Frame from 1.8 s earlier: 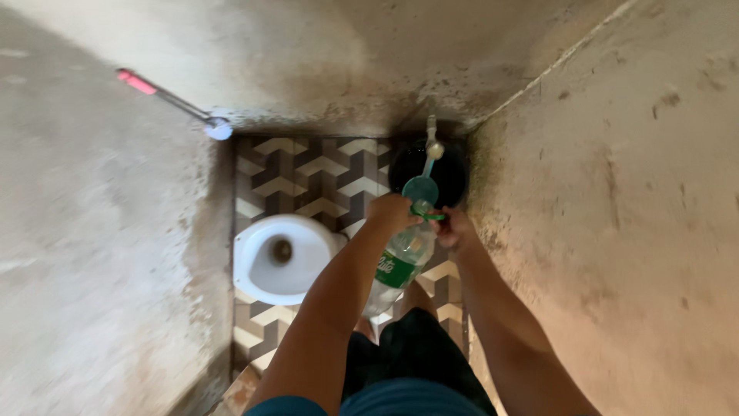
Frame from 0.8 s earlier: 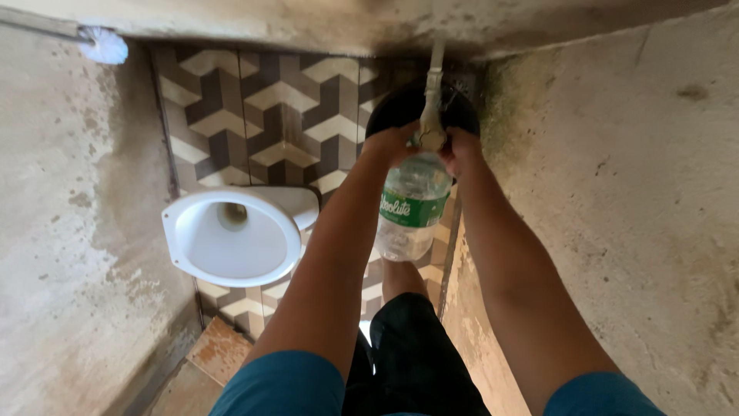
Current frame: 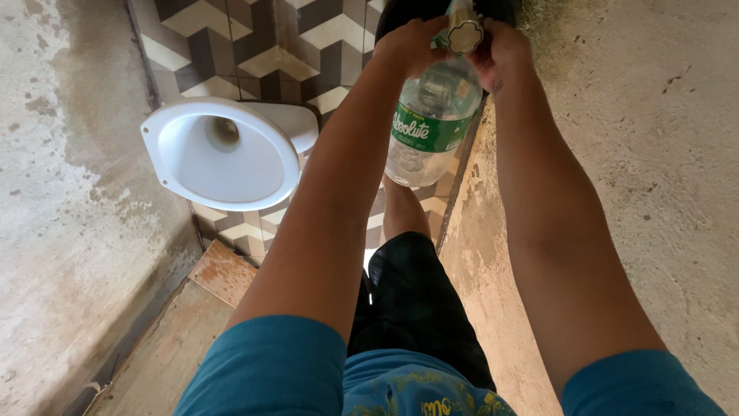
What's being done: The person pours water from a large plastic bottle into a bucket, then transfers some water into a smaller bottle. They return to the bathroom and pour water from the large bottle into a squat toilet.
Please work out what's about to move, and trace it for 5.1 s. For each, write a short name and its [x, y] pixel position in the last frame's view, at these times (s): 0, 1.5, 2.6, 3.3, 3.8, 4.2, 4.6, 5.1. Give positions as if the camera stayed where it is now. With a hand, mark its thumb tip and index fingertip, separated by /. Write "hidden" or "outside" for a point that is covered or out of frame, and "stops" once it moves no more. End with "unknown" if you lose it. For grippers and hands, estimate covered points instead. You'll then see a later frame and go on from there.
large clear plastic bottle with green label: [431, 119] [431, 121] [399, 105] [390, 84] [397, 89] [397, 89] [392, 89] [380, 115]
green bottle cap: hidden hidden [220, 261] [224, 274] [251, 302] [267, 316] [280, 309] [284, 300]
left hand: [448, 58]/[446, 15] [447, 61]/[443, 27] [232, 254]/[233, 234] [235, 268]/[237, 249] [260, 294]/[262, 278] [275, 306]/[277, 293] [289, 299]/[291, 286] [294, 292]/[296, 279]
right hand: [493, 20]/[480, 25] [456, 66]/[465, 38] [441, 54]/[460, 35] [452, 50]/[466, 32] [456, 51]/[473, 26] [456, 48]/[467, 25] [451, 48]/[460, 26] [414, 131]/[409, 119]

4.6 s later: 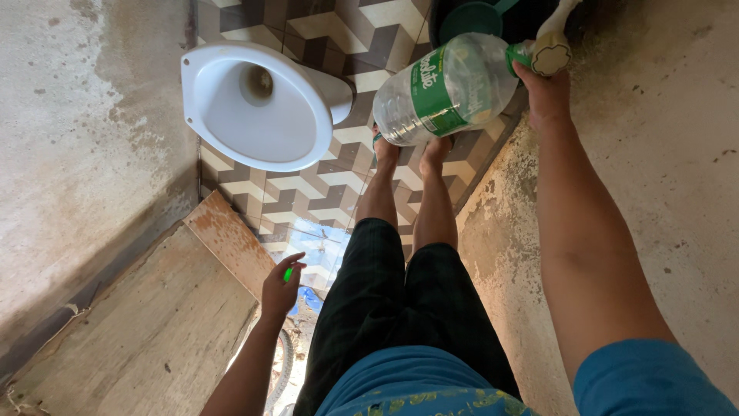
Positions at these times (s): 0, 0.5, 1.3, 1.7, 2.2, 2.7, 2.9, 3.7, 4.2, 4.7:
large clear plastic bottle with green label: [448, 88] [433, 111] [389, 242] [301, 272] [255, 323] [269, 312] [272, 313] [352, 195] [383, 155] [334, 207]
green bottle cap: [288, 274] [296, 266] hidden hidden hidden [278, 364] [284, 367] hidden hidden hidden
cream plastic faucet knob: [551, 59] [551, 59] [551, 59] [554, 55] [558, 49] [559, 45] [556, 52] stops
left hand: [299, 266]/[302, 254] [307, 261]/[312, 248] [401, 296]/[401, 268] [324, 314]/[322, 289] [257, 359]/[258, 341] [262, 352]/[262, 343] [264, 354]/[266, 344] [355, 259]/[355, 240] [404, 210]/[399, 187] [370, 247]/[364, 222]
right hand: [519, 64]/[532, 45] [461, 135]/[460, 122] [404, 285]/[404, 260] [478, 147]/[477, 116] [533, 61]/[558, 62] [532, 43]/[540, 67] [528, 62]/[556, 20] [554, 68]/[556, 33] [554, 71]/[547, 39] [524, 106]/[587, 47]

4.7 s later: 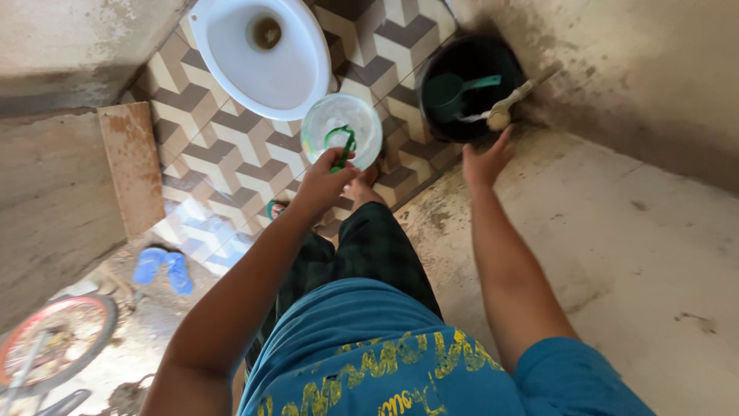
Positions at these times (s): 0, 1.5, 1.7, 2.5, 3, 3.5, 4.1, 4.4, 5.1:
large clear plastic bottle with green label: [342, 132] outside outside outside outside outside outside outside [91, 310]
green bottle cap: hidden hidden hidden outside outside outside outside outside [112, 316]
left hand: [357, 171]/[354, 156] outside/[46, 407] outside outside outside outside outside outside [105, 335]/[107, 276]
right hand: [467, 144]/[512, 125] [67, 403]/outside outside outside outside outside outside outside outside

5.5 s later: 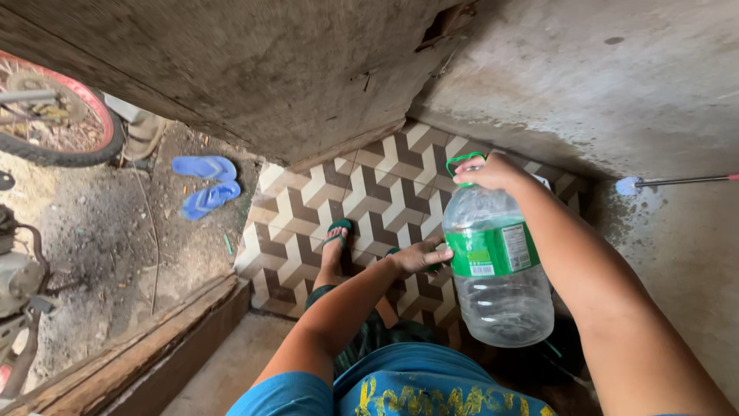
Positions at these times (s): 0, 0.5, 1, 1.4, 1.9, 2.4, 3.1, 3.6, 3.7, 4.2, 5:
large clear plastic bottle with green label: [494, 257] [510, 240] [494, 238] [491, 257] [475, 266] [529, 274] [479, 229] [559, 175] [536, 186] [249, 272] outside
green bottle cap: [428, 266] [447, 258] [439, 261] hidden hidden hidden hidden hidden hidden hidden [139, 309]
left hand: [450, 253]/[452, 242] [463, 234]/[465, 239] [450, 237]/[459, 234] [427, 257]/[438, 240] [433, 179]/[420, 173] [434, 208]/[441, 189] [400, 175]/[399, 171] [307, 228]/[307, 224] [279, 235]/[279, 231] [214, 312]/[213, 314] [151, 295]/[130, 296]
right hand: [458, 181]/[461, 176] [462, 164]/[463, 161] [437, 167]/[441, 164] [438, 205]/[431, 193] [429, 202]/[427, 198] [421, 225]/[433, 214] [494, 188]/[497, 174] [627, 144]/[648, 132] [573, 155]/[589, 140] [246, 230]/[231, 222] outside

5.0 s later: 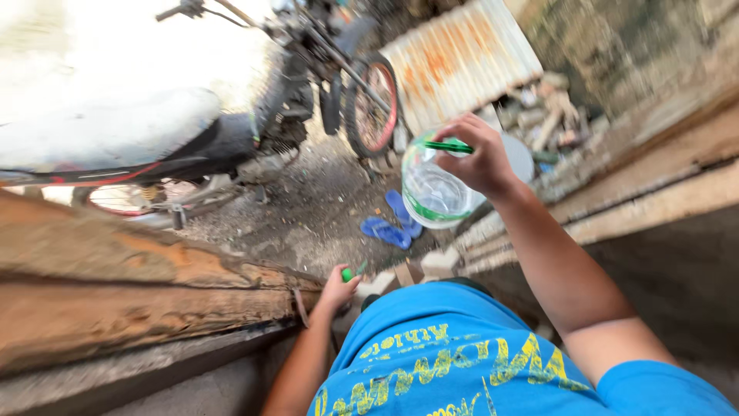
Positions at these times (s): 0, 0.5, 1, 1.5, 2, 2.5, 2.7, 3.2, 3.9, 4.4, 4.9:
large clear plastic bottle with green label: [442, 181] [456, 162] [489, 132] [483, 137] [493, 128] [501, 98] [493, 84] [454, 59] [470, 71] [457, 65] [462, 64]
green bottle cap: [346, 275] [329, 251] [337, 255] [346, 220] [352, 164] [368, 129] [375, 121] [336, 125] [329, 116] [325, 137] [306, 141]
left hand: [363, 276]/[349, 262] [337, 242]/[327, 243] [330, 239]/[340, 247] [342, 203]/[349, 214] [346, 149]/[352, 157] [375, 118]/[371, 125] [384, 118]/[378, 116] [340, 120]/[336, 119] [344, 112]/[329, 116] [335, 132]/[320, 135] [312, 129]/[305, 138]
right hand: [442, 156]/[441, 142] [475, 103]/[483, 90] [509, 80]/[517, 73] [505, 83]/[513, 73] [508, 89]/[517, 80] [522, 80]/[532, 73] [515, 73]/[522, 64] [477, 56]/[479, 45] [492, 62]/[494, 55] [488, 51]/[492, 48] [488, 50]/[490, 44]

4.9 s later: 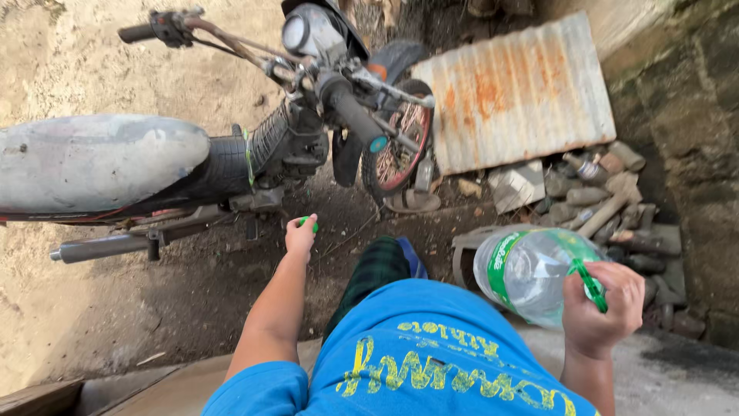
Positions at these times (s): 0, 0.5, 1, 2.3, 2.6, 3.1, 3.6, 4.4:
large clear plastic bottle with green label: [536, 273] [547, 260] [580, 279] [466, 231] [373, 213] [174, 188] outside outside
green bottle cap: [308, 224] [348, 205] [422, 173] [370, 197] [299, 204] [136, 234] [57, 227] outside
left hand: [317, 212]/[308, 216] [358, 206]/[350, 196] [423, 159]/[427, 167] [366, 184]/[375, 182] [290, 195]/[300, 187] [123, 235]/[135, 222] [52, 230]/[51, 217] [2, 196]/outside
right hand: [581, 269]/[589, 273] [573, 259]/[583, 261] [590, 266]/[613, 266] [482, 209]/[490, 202] [378, 195]/[375, 185] [177, 152]/[170, 144] outside outside

